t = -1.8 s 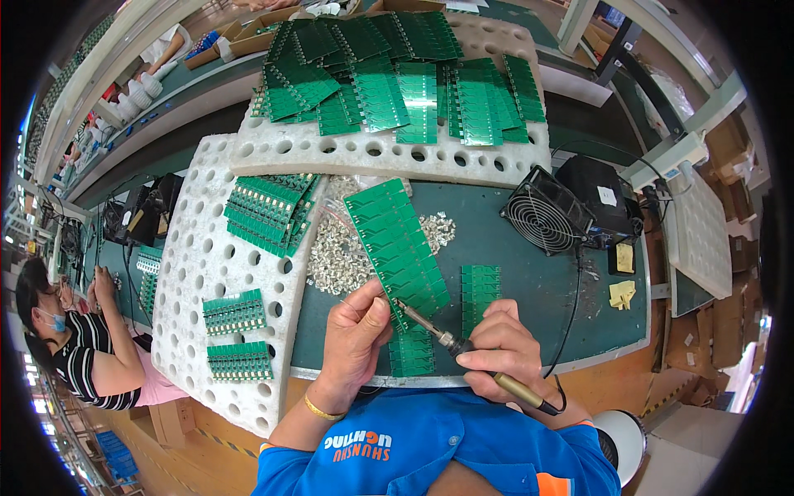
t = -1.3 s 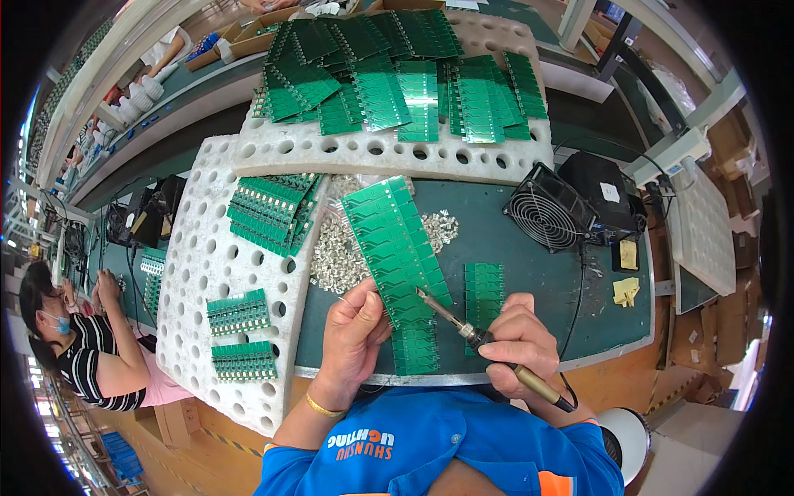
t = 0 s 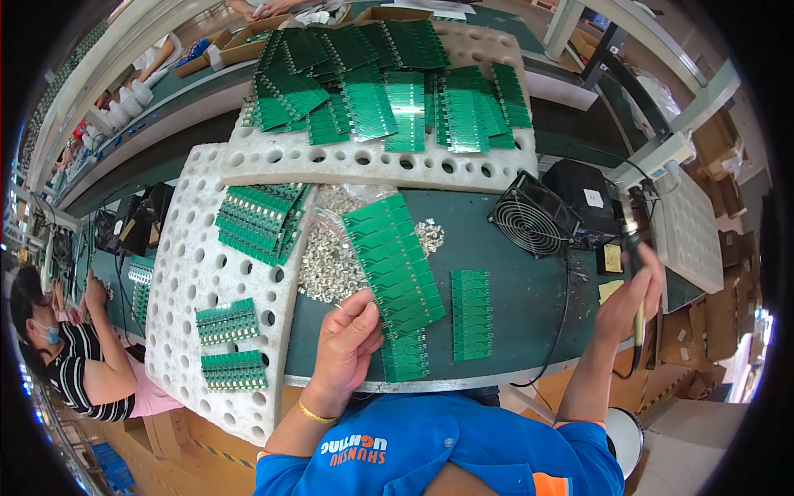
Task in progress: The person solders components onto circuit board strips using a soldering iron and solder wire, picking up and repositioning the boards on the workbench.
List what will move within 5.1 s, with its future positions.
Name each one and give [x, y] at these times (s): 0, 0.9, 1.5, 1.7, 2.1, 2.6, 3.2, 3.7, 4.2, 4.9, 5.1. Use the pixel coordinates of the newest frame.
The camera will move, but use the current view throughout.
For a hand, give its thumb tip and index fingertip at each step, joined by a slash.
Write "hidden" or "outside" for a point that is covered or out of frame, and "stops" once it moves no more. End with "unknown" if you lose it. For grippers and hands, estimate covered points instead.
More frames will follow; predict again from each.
soldering iron: [636, 258] [453, 351] [453, 356] [449, 361] [451, 356] [453, 353] [455, 351] [464, 335] [446, 271] [454, 267] [462, 269]
left hand: [370, 305]/[386, 286] [366, 310]/[384, 288] [368, 311]/[384, 289] [369, 312]/[384, 289] [371, 311]/[383, 288] [358, 311]/[379, 292] [359, 308]/[382, 290] [364, 304]/[386, 289] [377, 308]/[399, 291] stops
right hand: [638, 265]/[627, 250] [452, 376]/[446, 355] [443, 377]/[441, 362] [442, 380]/[440, 368] [446, 377]/[443, 363] [451, 373]/[448, 360] [454, 376]/[451, 359] [472, 376]/[464, 341] [411, 308]/[432, 278] [436, 292]/[440, 275] [441, 290]/[447, 276]

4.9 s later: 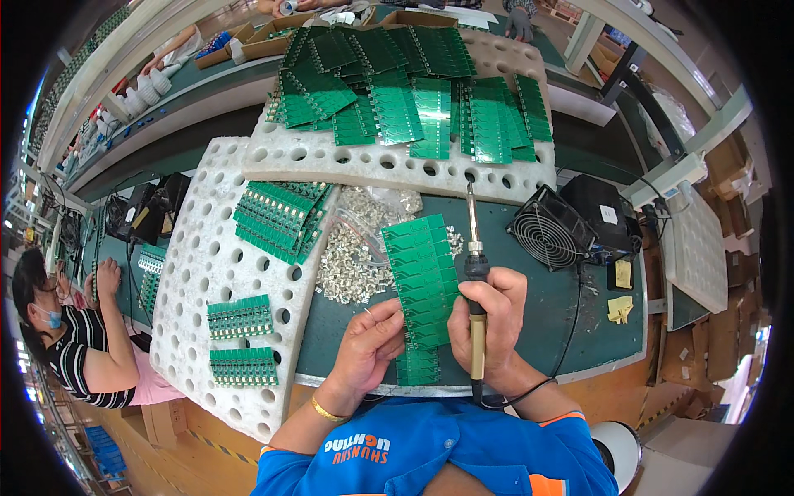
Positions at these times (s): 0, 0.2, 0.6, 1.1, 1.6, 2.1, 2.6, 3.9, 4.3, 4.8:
soldering iron: [476, 275] [484, 277] [484, 282] [482, 288] [494, 262] [489, 267] [490, 267] [476, 327] stops
green circuit board strip: [423, 280] [425, 281] [426, 282] [425, 286] [435, 298] [442, 307] [441, 306] [431, 303] stops
left hand: [397, 313]/[418, 298] [399, 314]/[419, 298] [397, 315]/[417, 301] [397, 317]/[416, 302] [401, 329]/[421, 314] [411, 339]/[426, 321] [407, 336]/[424, 318] [399, 327]/[420, 315] stops
right hand: [456, 298]/[464, 282] [461, 297]/[471, 284] [459, 300]/[472, 288] [453, 315]/[472, 295] [462, 293]/[484, 272] [457, 290]/[478, 273] [457, 291]/[480, 274] [472, 351]/[469, 331] [468, 345]/[464, 333] [475, 344]/[468, 332]

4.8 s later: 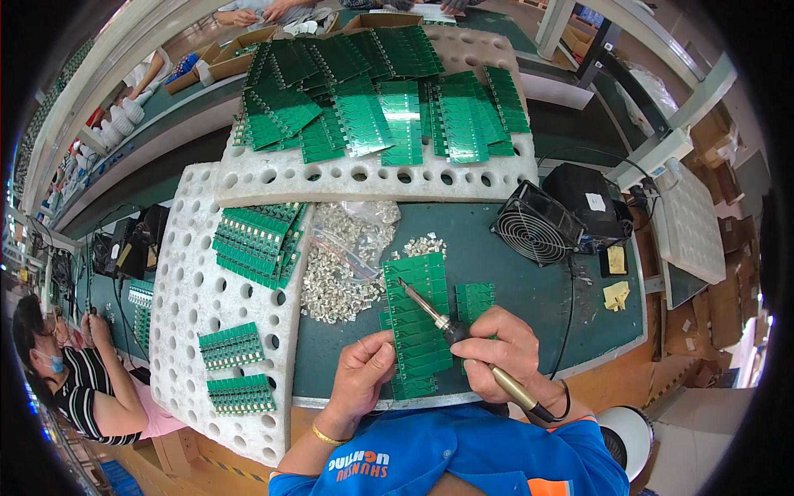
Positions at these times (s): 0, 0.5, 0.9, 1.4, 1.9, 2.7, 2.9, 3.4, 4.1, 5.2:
soldering iron: [463, 339] [471, 329] [550, 296] [637, 259] [486, 250] [447, 264] [448, 264] [445, 263] [440, 261] [449, 255]
green circuit board strip: [417, 316] [417, 319] [403, 324] [416, 325] [428, 332] [438, 339] [438, 340] stops
left hand: [389, 345]/[407, 330] [385, 346]/[406, 332] [375, 348]/[391, 332] [381, 351]/[402, 338] [388, 361]/[410, 346] [400, 369]/[415, 353] [405, 372]/[418, 354] [406, 371]/[417, 353] [396, 362]/[412, 345] [395, 365]/[411, 348]
right hand: [465, 356]/[456, 345] [470, 349]/[467, 336] [548, 312]/[557, 297] [635, 243]/[639, 233] [462, 295]/[483, 259] [432, 303]/[443, 270] [434, 304]/[445, 273] [432, 305]/[442, 272] [430, 299]/[434, 268] [439, 279]/[442, 261]

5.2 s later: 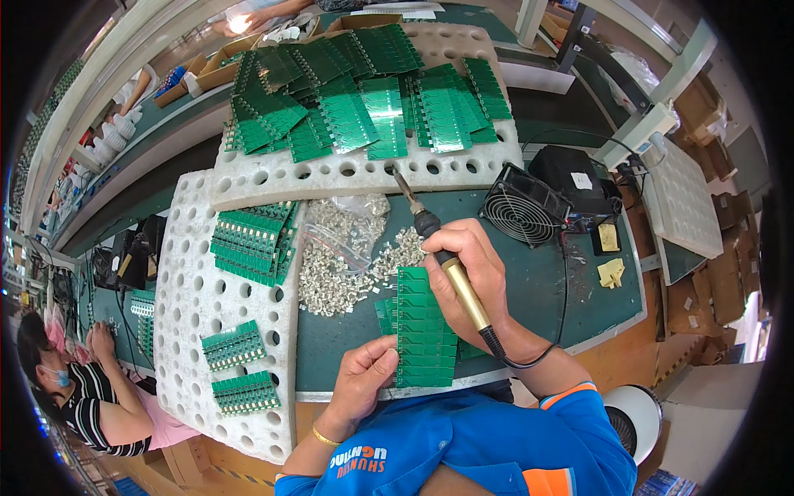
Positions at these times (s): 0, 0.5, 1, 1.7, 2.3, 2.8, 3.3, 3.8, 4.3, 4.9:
soldering iron: [435, 238] [441, 240] [435, 245] [434, 245] [452, 238] [442, 247] [475, 246] [472, 263] [472, 278] [465, 286]
green circuit board strip: [427, 326] [427, 326] [430, 329] [429, 328] [426, 326] [428, 328] [425, 320] [418, 314] [411, 305] [404, 303]
left hand: [393, 352]/[408, 335] [393, 354]/[407, 336] [398, 361]/[411, 344] [398, 360]/[411, 345] [392, 349]/[407, 332] [395, 350]/[409, 333] [389, 341]/[406, 323] [386, 338]/[405, 321] [378, 333]/[397, 315] [376, 331]/[394, 313]
right hand: [428, 262]/[428, 244] [430, 272]/[432, 255] [421, 291]/[426, 263] [419, 292]/[424, 263] [435, 270]/[438, 255] [419, 289]/[429, 266] [456, 264]/[456, 257] [451, 284]/[454, 275] [455, 297]/[455, 294] [453, 305]/[447, 302]

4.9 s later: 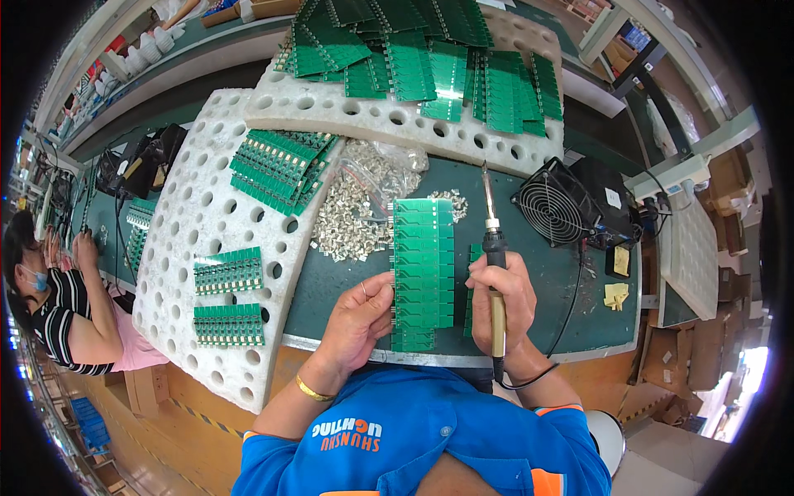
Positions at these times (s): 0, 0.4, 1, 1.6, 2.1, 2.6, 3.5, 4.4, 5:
soldering iron: [495, 258] [495, 263] [491, 267] [484, 264] [484, 260] [487, 263] [474, 275] [533, 121] [517, 62]
green circuit board strip: [424, 263] [418, 256] [411, 249] [409, 249] [410, 248] [412, 251] [413, 250] [489, 89] [483, 48]
short piece of solder wire: [365, 289] [360, 284] [355, 281] [356, 282] [356, 278] [358, 280] [360, 282] [353, 274] [343, 295]
left hand: [389, 285]/[411, 271] [386, 277]/[405, 265] [381, 272]/[400, 260] [380, 274]/[399, 261] [379, 271]/[397, 259] [381, 275]/[401, 262] [384, 273]/[400, 261] [350, 282]/[373, 263] [341, 306]/[362, 292]
right hand: [477, 275]/[476, 269] [474, 279]/[475, 273] [470, 284]/[471, 279] [465, 283]/[465, 278] [462, 279]/[465, 273] [465, 283]/[467, 277] [445, 293]/[456, 286] [509, 133]/[514, 121] [510, 59]/[516, 46]

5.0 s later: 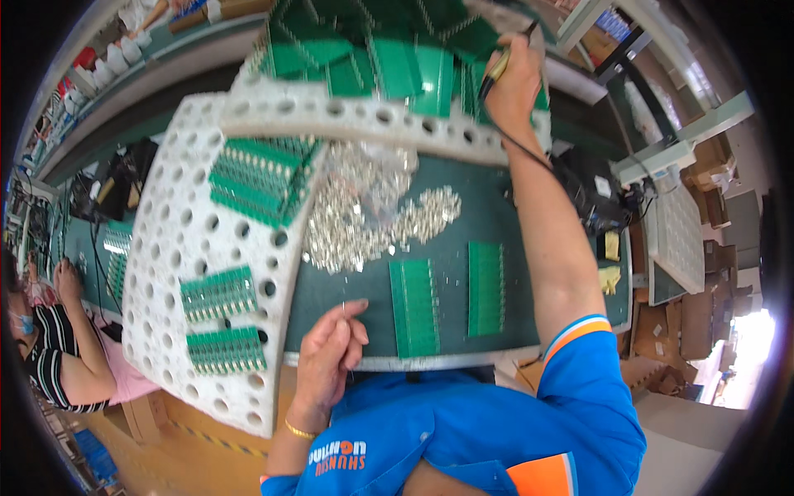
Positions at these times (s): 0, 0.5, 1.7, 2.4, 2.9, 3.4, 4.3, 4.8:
soldering iron: [506, 57] [539, 274] [489, 330] [510, 337] [518, 335] [512, 337] [451, 351] [500, 329]
green circuit board strip: [414, 308] [414, 308] [414, 308] [414, 308] [398, 316] [395, 331] [371, 335] [362, 333]
short piece of solder wire: [344, 308] [350, 315] [377, 297] [366, 290] [356, 320] [351, 343] [339, 356] [332, 359]
left hand: [344, 320]/[362, 303] [355, 329]/[369, 323] [386, 304]/[380, 295] [385, 303]/[383, 304] [369, 323]/[368, 325] [367, 342]/[364, 348] [354, 348]/[353, 355] [344, 348]/[346, 352]
right hand: [499, 54]/[505, 41] [508, 288]/[518, 281] [464, 354]/[470, 343] [480, 359]/[497, 348] [488, 356]/[506, 345] [485, 361]/[500, 349] [434, 369]/[441, 365] [466, 347]/[484, 344]

